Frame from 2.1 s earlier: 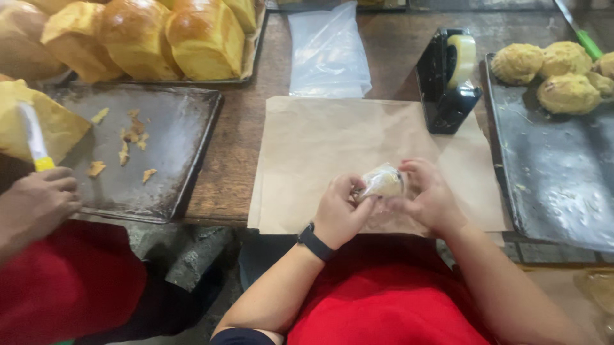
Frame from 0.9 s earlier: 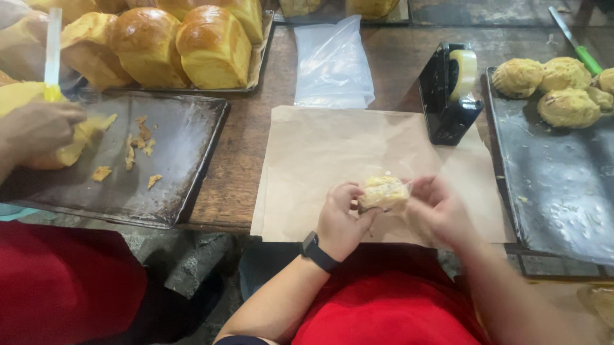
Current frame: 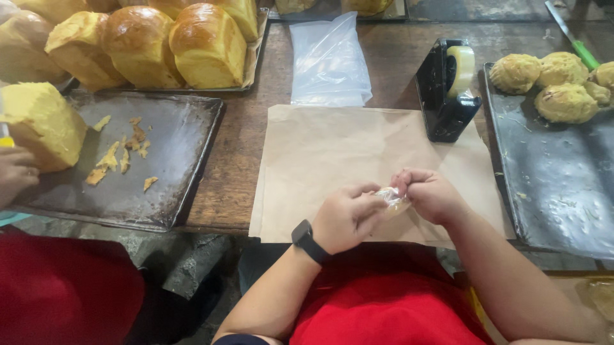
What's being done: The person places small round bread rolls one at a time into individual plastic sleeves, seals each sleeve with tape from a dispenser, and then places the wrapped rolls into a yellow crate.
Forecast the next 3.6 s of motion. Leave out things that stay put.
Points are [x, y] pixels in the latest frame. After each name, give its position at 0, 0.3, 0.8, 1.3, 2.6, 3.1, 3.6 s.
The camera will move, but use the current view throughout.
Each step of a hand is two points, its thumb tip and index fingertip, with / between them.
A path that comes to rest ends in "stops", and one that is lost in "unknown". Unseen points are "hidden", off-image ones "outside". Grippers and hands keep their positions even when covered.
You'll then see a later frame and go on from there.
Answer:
plastic-wrapped bread roll: [390, 199] [389, 194] [388, 191] [384, 192] outside hidden hidden
left hand: [378, 213]/[384, 205] [383, 218]/[383, 203] [383, 215]/[383, 200] [385, 209]/[375, 192] [335, 196]/[330, 176] [315, 203]/[306, 181] [318, 202]/[309, 179]
right hand: [404, 195]/[402, 194] [493, 96]/[504, 81] [463, 126]/[451, 130] [397, 196]/[407, 202] outside [352, 120]/[343, 115] [333, 110]/[337, 111]

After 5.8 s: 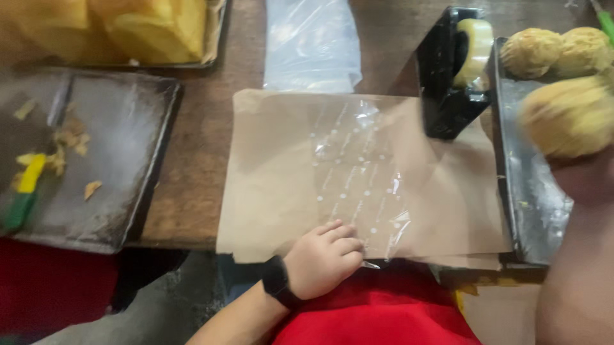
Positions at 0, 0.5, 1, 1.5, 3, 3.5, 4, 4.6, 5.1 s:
small round bread roll: [568, 117] [356, 221] [362, 218] [371, 226] [398, 228] [404, 244] [412, 223] [406, 217] [418, 256]
clear printed plastic sleeve: [363, 182] [364, 211] [362, 192] [371, 200] [397, 205] [408, 214] [403, 199] [399, 198] [405, 225]
left hand: [354, 266]/[357, 259] [363, 284]/[354, 280] [357, 199]/[346, 199] [356, 201]/[339, 168] [370, 244]/[381, 226] [379, 250]/[389, 233] [381, 240]/[392, 223] [391, 186]/[383, 167] [378, 247]/[395, 225]
right hand: [605, 108]/[601, 85] [373, 220]/[375, 183] [377, 188]/[377, 184] [381, 187]/[384, 183] [419, 207]/[435, 200] [507, 94]/[499, 96] [424, 177]/[429, 196] [417, 220]/[417, 212] [416, 235]/[415, 212]

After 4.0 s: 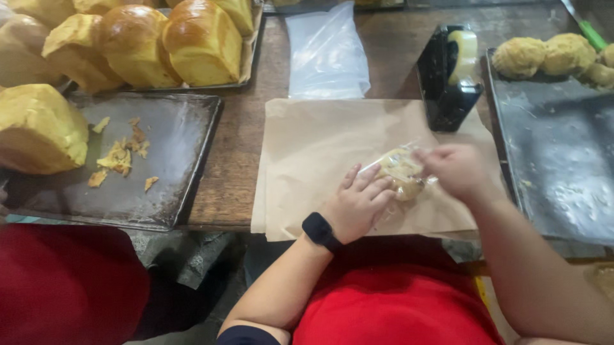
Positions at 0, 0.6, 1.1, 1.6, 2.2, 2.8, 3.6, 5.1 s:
small round bread roll: [401, 173] [398, 174] [402, 183] [389, 181] [391, 182] [390, 180] [388, 182] [383, 182]
clear printed plastic sleeve: [401, 173] [399, 176] [401, 187] [390, 189] [393, 186] [392, 182] [390, 185] [385, 181]
left hand: [385, 206]/[392, 191] [390, 164]/[382, 151] [381, 206]/[390, 182] [386, 187]/[380, 168] [387, 204]/[396, 181] [380, 198]/[399, 182] [387, 200]/[386, 173] [384, 197]/[355, 176]
right hand: [417, 155]/[425, 172] [417, 194]/[418, 189] [414, 199]/[410, 178] [403, 184]/[397, 170] [479, 87]/[481, 79] [439, 123]/[442, 135] [402, 194]/[407, 195] [409, 201]/[412, 184]

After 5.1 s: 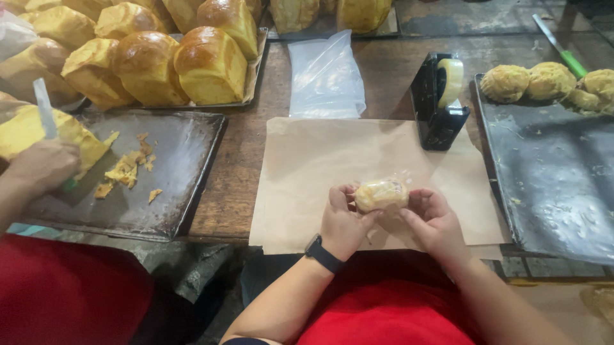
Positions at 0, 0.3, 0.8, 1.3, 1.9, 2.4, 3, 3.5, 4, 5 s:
clear printed plastic sleeve: [383, 195] [387, 199] [389, 197] [396, 197] [383, 195] [388, 204] [390, 188] [382, 185] [387, 186] [385, 207]
left hand: [381, 210]/[353, 189] [381, 215]/[361, 196] [381, 215]/[363, 198] [381, 217]/[368, 202] [388, 214]/[379, 196] [380, 197]/[388, 191] [380, 214]/[392, 196] [376, 211]/[388, 196] [376, 208]/[375, 197] [377, 219]/[376, 202]
right hand: [406, 215]/[409, 198] [421, 191]/[418, 173] [426, 178]/[421, 171] [425, 174]/[422, 174] [404, 209]/[398, 195] [405, 203]/[398, 198] [455, 94]/[450, 100] [453, 130]/[453, 139] [398, 198]/[403, 201] [392, 216]/[390, 185]

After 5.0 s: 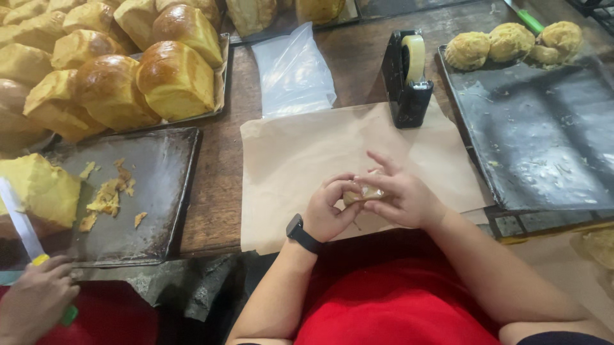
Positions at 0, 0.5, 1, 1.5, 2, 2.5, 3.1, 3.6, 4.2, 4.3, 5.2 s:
small round bread roll: [363, 193] [510, 216] [568, 305] outside outside outside hidden hidden hidden hidden hidden
clear printed plastic sleeve: [365, 192] [510, 215] [568, 305] outside outside outside hidden hidden hidden hidden hidden
clear printed plastic sleeve: hidden hidden hidden hidden hidden hidden hidden hidden [292, 79] [293, 80] [331, 170]
left hand: [361, 204]/[357, 188] [356, 202]/[344, 170] [353, 202]/[341, 175] [314, 200]/[304, 181] [322, 200]/[312, 187] [347, 205]/[333, 176] [309, 208]/[292, 185] [300, 210]/[292, 195] [303, 206]/[293, 189] [304, 206]/[293, 190] [339, 227]/[342, 216]
right hand: [374, 200]/[368, 169] [531, 235]/[523, 205] [542, 293]/[559, 253] outside outside outside outside [312, 116]/[303, 111] [314, 110]/[324, 104] [309, 96]/[316, 97] [497, 56]/[489, 63]

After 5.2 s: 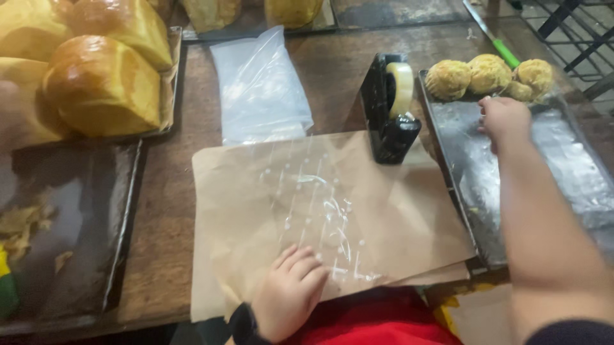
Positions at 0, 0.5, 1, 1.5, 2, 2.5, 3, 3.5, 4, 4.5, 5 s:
small round bread roll: [448, 80] [451, 72] [370, 167] [322, 235] [332, 229] [321, 239] [320, 241] [324, 244] [333, 238] [336, 237] [339, 230]
clear printed plastic sleeve: [315, 213] [317, 208] [317, 222] [311, 229] [317, 220] [311, 222] [315, 240] [324, 244] [336, 238] [340, 238] [340, 233]
left hand: [321, 284]/[325, 271] [320, 282]/[327, 272] [329, 306]/[335, 294] [316, 253]/[310, 251] [323, 246]/[320, 219] [337, 271]/[326, 228] [327, 258]/[323, 231] [339, 289]/[322, 247] [330, 278]/[332, 250] [332, 275]/[336, 248] [334, 279]/[339, 251]
right hand: [492, 94]/[482, 99] [469, 67]/[469, 72] [387, 178]/[383, 153] [370, 225]/[340, 219] [341, 208]/[342, 202] [307, 190]/[301, 178] [337, 237]/[329, 231] [341, 266]/[340, 244] [413, 158]/[430, 140] [429, 108]/[423, 110] [352, 205]/[352, 215]

